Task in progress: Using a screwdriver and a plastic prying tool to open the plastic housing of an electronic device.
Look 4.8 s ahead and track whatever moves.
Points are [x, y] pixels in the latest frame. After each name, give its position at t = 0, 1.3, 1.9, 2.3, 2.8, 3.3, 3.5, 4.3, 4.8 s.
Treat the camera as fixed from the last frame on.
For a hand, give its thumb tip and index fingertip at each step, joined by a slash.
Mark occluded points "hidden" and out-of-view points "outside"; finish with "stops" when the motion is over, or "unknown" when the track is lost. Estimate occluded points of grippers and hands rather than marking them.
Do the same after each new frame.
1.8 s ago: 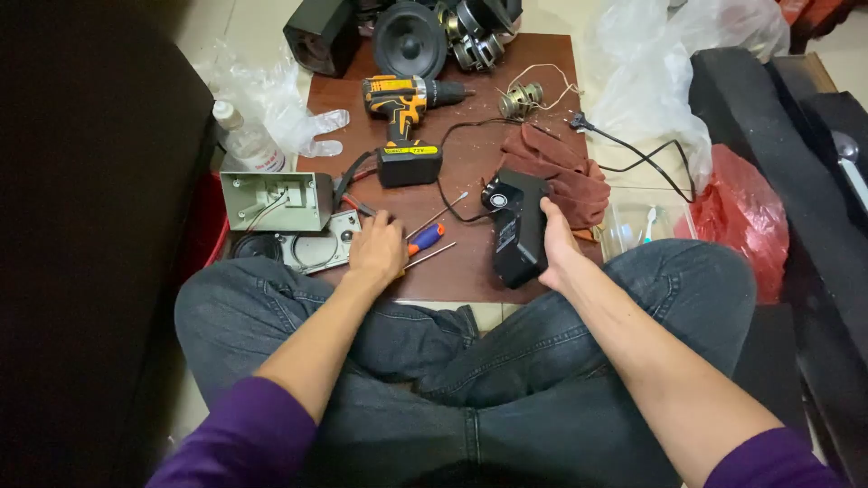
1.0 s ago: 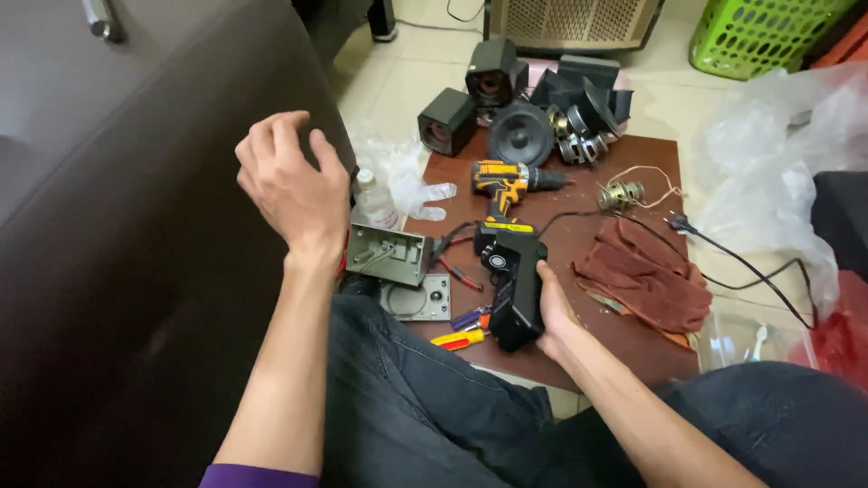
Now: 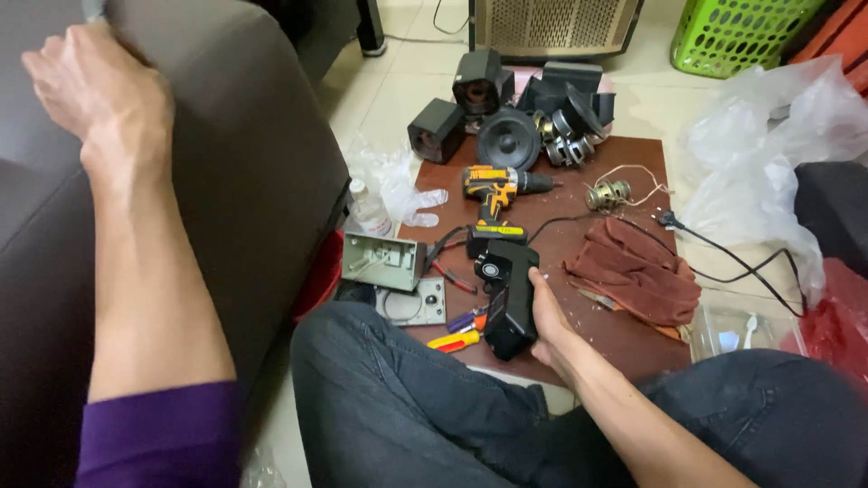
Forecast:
black plastic corded device: [509, 298] [573, 321] [568, 327] [567, 320] [555, 322] [578, 326] [568, 315] stops
silver metal knife: [94, 12] [513, 338] [518, 344] [522, 339] [528, 346] [489, 300] [477, 331] [499, 318] [498, 314]
left hand: [117, 75]/[115, 69] [493, 353]/[494, 345] [500, 354]/[497, 346] [498, 346]/[503, 341] [510, 354]/[523, 349] [489, 314]/[488, 300] [476, 335]/[484, 340] [497, 317]/[484, 325] [496, 313]/[483, 319]
right hand: [534, 269]/[502, 285] [573, 302]/[583, 313] [565, 309]/[578, 314] [544, 293]/[583, 304] [546, 293]/[578, 305] [566, 317]/[594, 301] [581, 347]/[581, 288] stops

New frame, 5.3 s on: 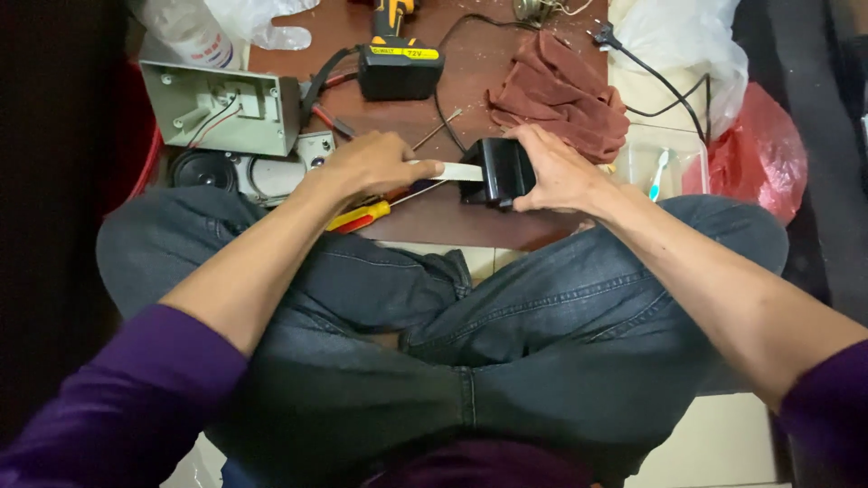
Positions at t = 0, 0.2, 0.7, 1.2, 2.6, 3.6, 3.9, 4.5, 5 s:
black plastic corded device: [498, 174] [497, 172] [497, 172] [497, 158] [500, 179] [500, 182] [500, 182] [498, 179] [498, 156]
silver metal knife: [439, 171] [439, 173] [412, 165] [424, 180] [367, 150] stops
purple-handled flathead screwdriver: [429, 137] [429, 137] [429, 137] [429, 137] [401, 193] [401, 214] [399, 213] [400, 207] [409, 172]
left hand: [435, 171]/[411, 187] [444, 173]/[414, 186] [435, 152]/[428, 157] [429, 179]/[389, 200] [382, 209]/[376, 188] [383, 208]/[373, 213] [381, 206]/[371, 210] [383, 205]/[371, 219] [392, 171]/[400, 185]
right hand: [518, 209]/[504, 136] [519, 210]/[504, 136] [517, 211]/[504, 138] [508, 194]/[505, 123] [528, 211]/[509, 136] [524, 215]/[505, 144] [525, 214]/[505, 143] [523, 212]/[503, 140] [515, 208]/[518, 128]

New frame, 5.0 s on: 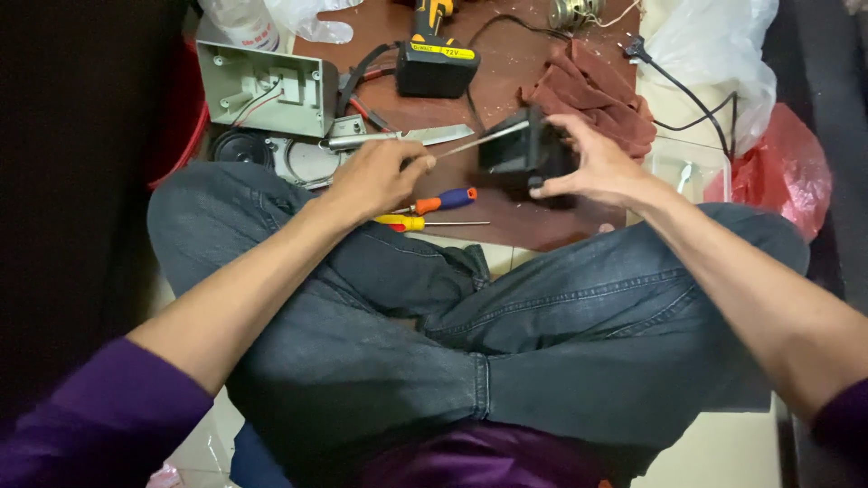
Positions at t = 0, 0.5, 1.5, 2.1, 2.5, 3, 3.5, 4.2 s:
black plastic corded device: [526, 152] [512, 175] [509, 177] [519, 152] [518, 152] [516, 155] [514, 154] [522, 177]
purple-handled flathead screwdriver: [448, 152] [427, 153] [436, 199] [455, 208] [456, 198] [450, 198] [437, 196] [428, 187]
left hand: [427, 155]/[432, 171] [410, 162]/[415, 178] [421, 200]/[408, 206] [441, 221]/[452, 213] [437, 217]/[453, 208] [429, 218]/[443, 210] [422, 214]/[432, 205] [416, 207]/[416, 198]
right hand: [539, 202]/[548, 126] [533, 206]/[529, 138] [515, 200]/[524, 159] [515, 195]/[541, 158] [518, 197]/[540, 161] [497, 201]/[536, 159] [496, 174]/[536, 153] [498, 168]/[566, 95]

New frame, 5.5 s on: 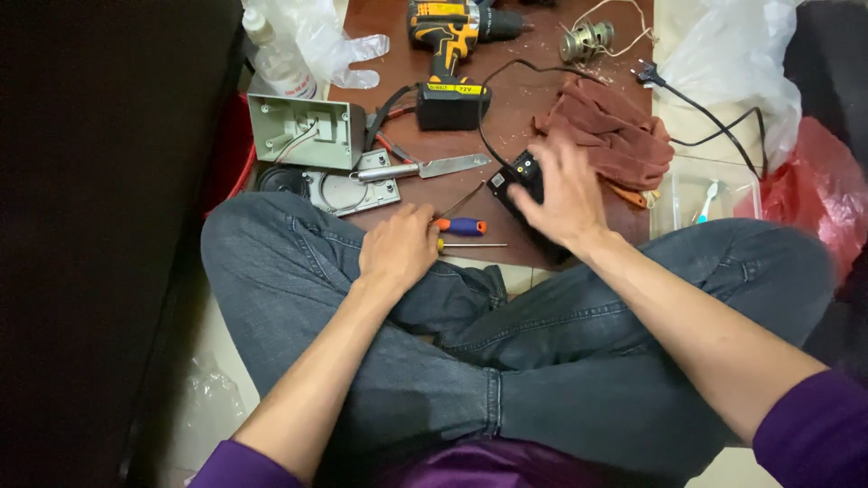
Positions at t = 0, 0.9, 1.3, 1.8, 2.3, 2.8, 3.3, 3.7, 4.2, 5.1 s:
black plastic corded device: [526, 197] [523, 183] [522, 185] [521, 191] [532, 185] [529, 186] [529, 192] [551, 172] [545, 179] [533, 183]
purple-handled flathead screwdriver: [443, 213] [453, 220] [455, 234] [469, 234] [476, 243] [481, 245] [496, 242] [477, 217] [476, 239] [494, 241]
left hand: [436, 231]/[430, 226] [439, 242]/[447, 227] [438, 253]/[452, 241] [450, 252]/[459, 249] [454, 268]/[459, 269] [453, 266]/[459, 269] [474, 235]/[475, 241] [466, 236]/[473, 224] [454, 258]/[470, 246] [469, 242]/[467, 250]
right hand: [510, 190]/[529, 143] [513, 164]/[515, 178] [504, 173]/[521, 183] [504, 181]/[546, 178] [507, 165]/[534, 175] [512, 171]/[539, 180] [506, 185]/[553, 168] [535, 140]/[547, 163] [516, 142]/[540, 164] [510, 162]/[551, 161]

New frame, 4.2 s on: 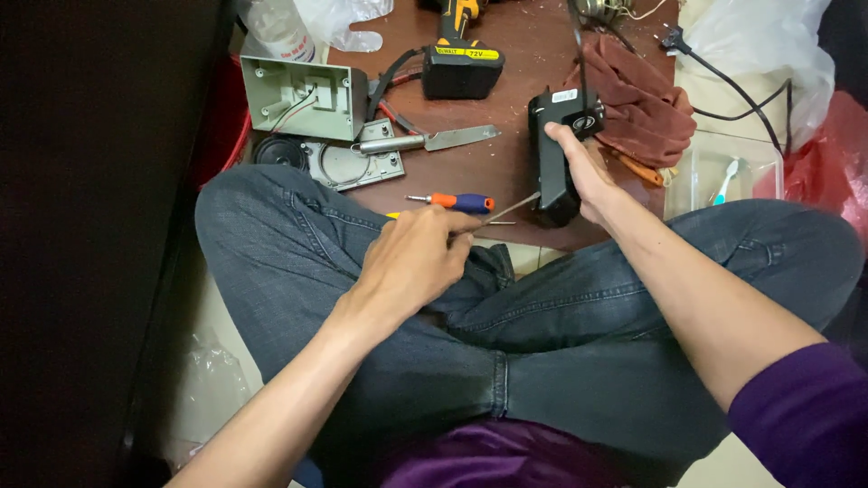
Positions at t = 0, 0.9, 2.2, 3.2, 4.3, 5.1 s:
black plastic corded device: [559, 155] [545, 159] [549, 153] [559, 146] [538, 167] [579, 145]
purple-handled flathead screwdriver: [486, 221] [504, 222] [472, 228] [481, 218] [472, 232] [529, 210]
left hand: [462, 241]/[478, 228] [478, 223]/[475, 231] [454, 235]/[471, 233] [461, 220]/[477, 217] [457, 229]/[475, 228] [515, 229]/[511, 243]
right hand: [530, 114]/[552, 138] [522, 136]/[564, 135] [532, 128]/[570, 129] [555, 118]/[535, 150] [515, 139]/[543, 146] [556, 125]/[612, 133]

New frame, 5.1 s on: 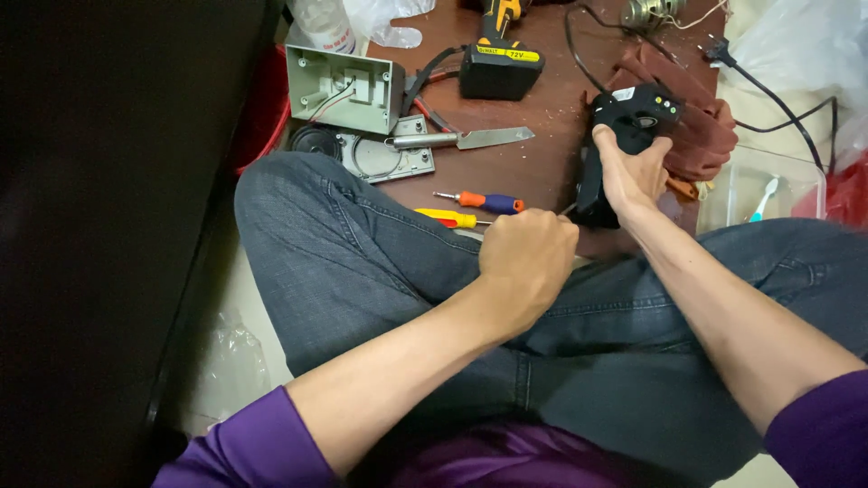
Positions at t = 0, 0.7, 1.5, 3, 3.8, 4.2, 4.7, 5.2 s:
black plastic corded device: [617, 152] [638, 136] [638, 121] [612, 140] [584, 146] [570, 150] [602, 122] [602, 122]
silver metal knife: [460, 140] [460, 140] [460, 140] [460, 140] [460, 140] [460, 140] [460, 140] [491, 153]
purple-handled flathead screwdriver: [564, 213] [539, 221] [542, 223] [536, 222] [505, 202] [491, 213] [585, 219] [622, 202]
left hand: [548, 231]/[543, 244] [533, 231]/[542, 225] [543, 218]/[565, 211] [548, 233]/[539, 229] [523, 201]/[520, 210] [520, 211]/[521, 220] [528, 167]/[521, 163] [468, 180]/[465, 156]
right hand: [596, 129]/[651, 141] [642, 98]/[678, 130] [632, 97]/[683, 104] [575, 119]/[612, 128] [560, 163]/[610, 120] [559, 162]/[602, 133] [588, 199]/[579, 209] [619, 179]/[609, 181]

